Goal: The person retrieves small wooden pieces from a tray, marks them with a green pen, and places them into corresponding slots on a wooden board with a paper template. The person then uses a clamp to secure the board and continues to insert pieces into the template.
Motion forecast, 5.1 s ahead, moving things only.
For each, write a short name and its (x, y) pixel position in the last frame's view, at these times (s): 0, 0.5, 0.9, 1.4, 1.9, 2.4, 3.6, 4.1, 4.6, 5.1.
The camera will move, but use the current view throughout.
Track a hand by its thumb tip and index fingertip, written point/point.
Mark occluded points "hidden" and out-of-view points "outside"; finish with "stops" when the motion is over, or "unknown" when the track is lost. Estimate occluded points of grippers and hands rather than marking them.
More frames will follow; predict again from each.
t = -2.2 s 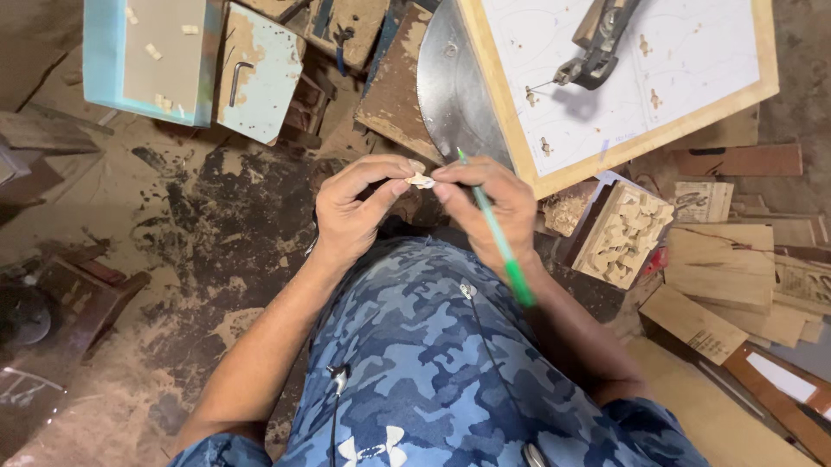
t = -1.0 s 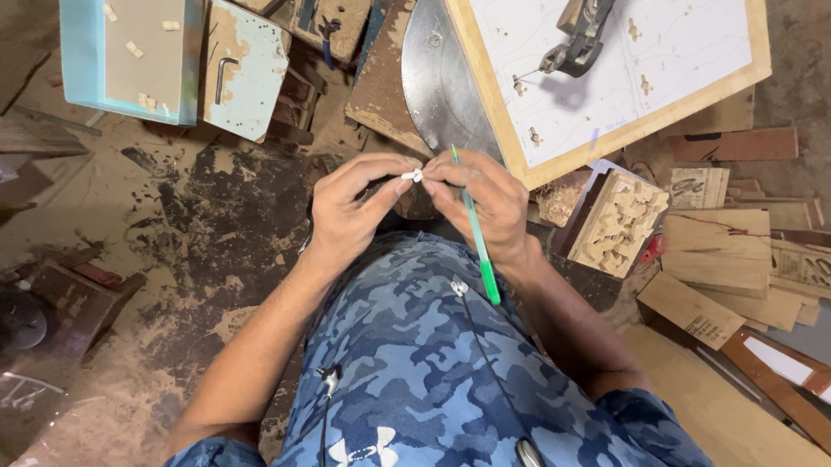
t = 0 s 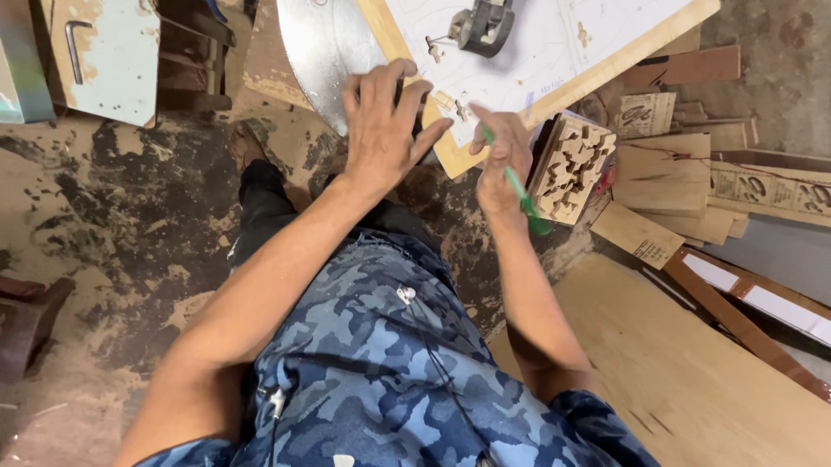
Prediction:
green pen: (512, 178) (505, 158) (501, 158) (503, 156) (486, 153) (478, 173) outside outside outside outside
small wooden piece: (444, 101) (445, 114) (444, 113) (446, 109) (447, 118) (293, 136) hidden hidden hidden hidden
left hand: (446, 123)/(422, 86) (447, 124)/(445, 100) (444, 123)/(443, 98) (444, 122)/(442, 98) (445, 128)/(446, 102) (293, 145)/(281, 130) unknown
right hand: (492, 132)/(475, 103) (460, 129)/(467, 125) (456, 129)/(463, 124) (457, 132)/(465, 128) (461, 118)/(469, 99) (464, 117)/(460, 99) outside outside outside outside

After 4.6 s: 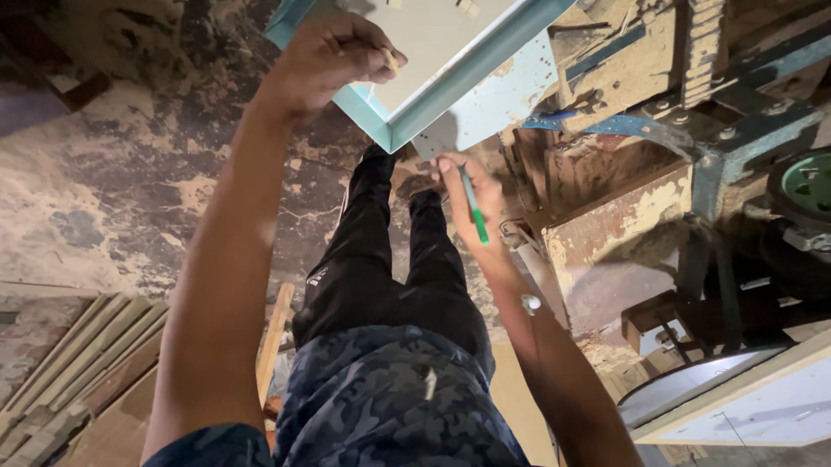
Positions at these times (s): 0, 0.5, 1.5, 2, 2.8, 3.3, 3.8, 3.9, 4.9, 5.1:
green pen: (471, 201) (409, 133) (429, 146) (517, 180) (577, 290) outside outside outside outside outside
small white-faced wooden cutout: hidden hidden hidden (487, 135) (558, 242) (659, 420) outside outside outside outside
small wooden piece: hidden hidden hidden hidden (539, 135) (675, 396) outside outside hidden hidden
left hand: (380, 57)/(384, 51) (343, 50)/(347, 31) (379, 81)/(379, 73) (392, 92)/(387, 77) (531, 128)/(536, 126) (665, 408)/(675, 386) outside outside outside outside
right hand: (444, 163)/(437, 157) (407, 98)/(384, 84) (421, 113)/(405, 100) (490, 150)/(495, 136) (558, 255)/(566, 250) (665, 423)/(670, 419) outside outside outside outside

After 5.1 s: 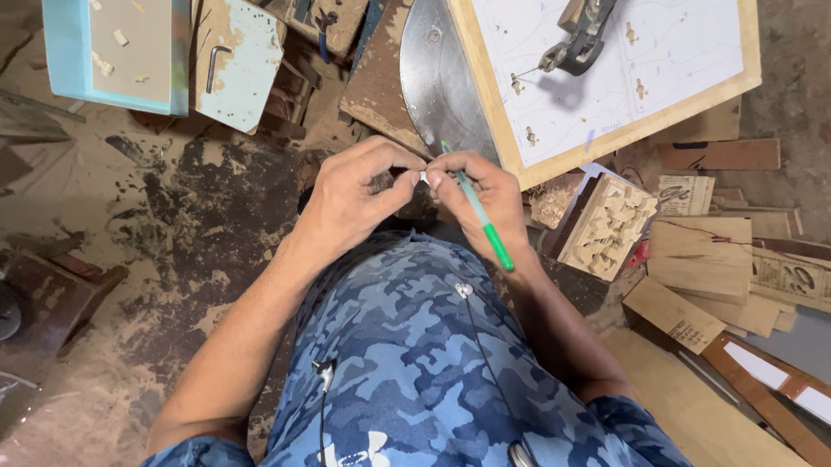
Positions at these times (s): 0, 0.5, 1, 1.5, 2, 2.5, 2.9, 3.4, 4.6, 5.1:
green pen: (478, 208) (490, 229) (543, 178) (534, 162) (531, 163) (530, 164) (529, 164) (528, 164) (528, 222) (531, 234)
small white-faced wooden cutout: (423, 175) (432, 176) (495, 122) (494, 124) (492, 122) (491, 124) (490, 123) (489, 122) (496, 177) (488, 188)
left hand: (413, 177)/(415, 166) (420, 175)/(422, 164) (490, 113)/(493, 109) (492, 113)/(492, 111) (490, 114)/(490, 113) (488, 114)/(488, 114) (488, 114)/(487, 114) (488, 113)/(487, 113) (485, 173)/(490, 163) (478, 197)/(482, 178)
right hand: (434, 178)/(431, 173) (463, 219)/(468, 173) (511, 144)/(517, 132) (502, 136)/(506, 130) (498, 137)/(503, 130) (498, 136)/(502, 129) (497, 136)/(504, 130) (497, 137)/(503, 130) (493, 185)/(509, 173) (491, 199)/(503, 189)

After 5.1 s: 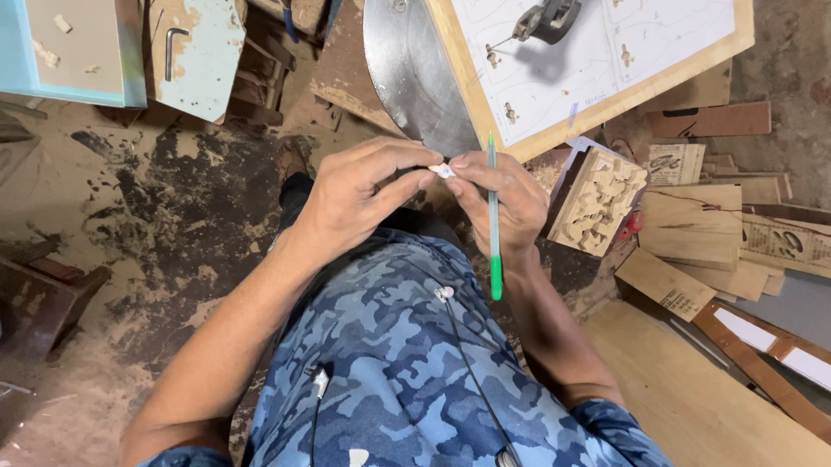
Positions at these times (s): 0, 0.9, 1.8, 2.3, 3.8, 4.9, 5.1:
green pen: (493, 218) (500, 224) (487, 216) (496, 218) (500, 223) (499, 197) (508, 196)
left hand: (428, 181)/(430, 159) (427, 186)/(423, 173) (428, 184)/(423, 172) (420, 183)/(418, 171) (414, 172)/(408, 161) (418, 170)/(414, 156) (419, 169)/(414, 155)
right hand: (448, 181)/(460, 170) (448, 186)/(464, 175) (442, 183)/(455, 161) (442, 189)/(458, 168) (453, 189)/(458, 181) (448, 164)/(448, 170) (455, 161)/(456, 164)

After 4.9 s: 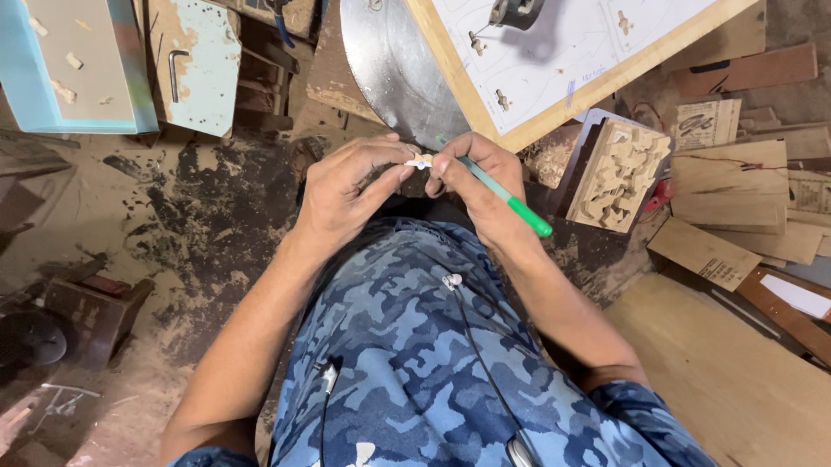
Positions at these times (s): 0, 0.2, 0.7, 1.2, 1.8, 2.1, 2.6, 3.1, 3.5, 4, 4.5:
green pen: (496, 188) (504, 186) (525, 164) (526, 169) (521, 155) (561, 148) (526, 153) stops
small white-faced wooden cutout: (419, 163) (430, 154) (462, 126) hidden hidden hidden hidden hidden hidden hidden hidden
small wooden piece: (422, 158) (416, 159) (427, 145) (462, 101) (471, 105) (468, 107) (476, 109) (477, 110) stops
left hand: (410, 170)/(404, 157) (411, 169)/(404, 156) (421, 154)/(417, 137) (444, 101)/(454, 93) (461, 121)/(463, 91) (464, 117)/(460, 90) (467, 110)/(479, 95) (466, 112)/(477, 98) stops
right hand: (441, 160)/(442, 166) (447, 157)/(449, 160) (474, 133)/(475, 135) (510, 130)/(511, 114) (483, 127)/(486, 118) (518, 108)/(522, 105) (485, 128)/(490, 122) (485, 127)/(490, 124) (485, 128)/(491, 126) stops

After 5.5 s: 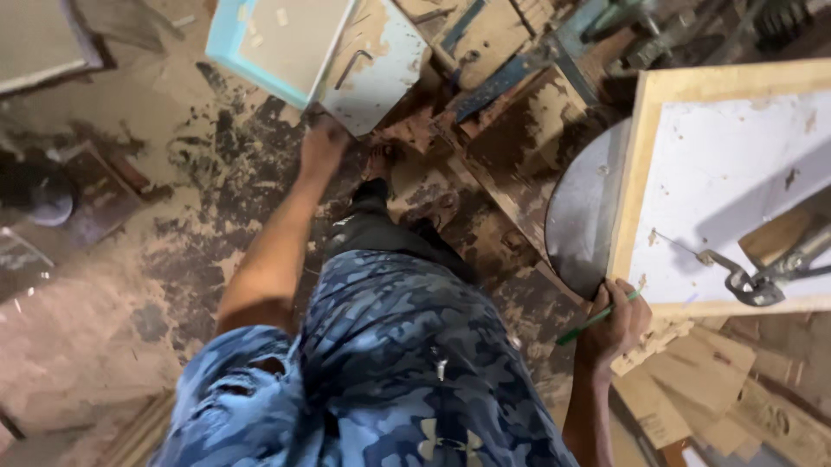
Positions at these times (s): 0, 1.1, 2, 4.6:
green pen: (595, 319) (421, 171) hidden hidden
wooden board with paper template: (753, 192) (753, 192) (753, 192) outside
left hand: (346, 134)/(339, 126) (406, 151)/(411, 152) (423, 150)/(430, 139) unknown
right hand: (597, 290)/(605, 288) (448, 177)/(457, 151) (584, 385)/(592, 397) (702, 381)/(696, 333)

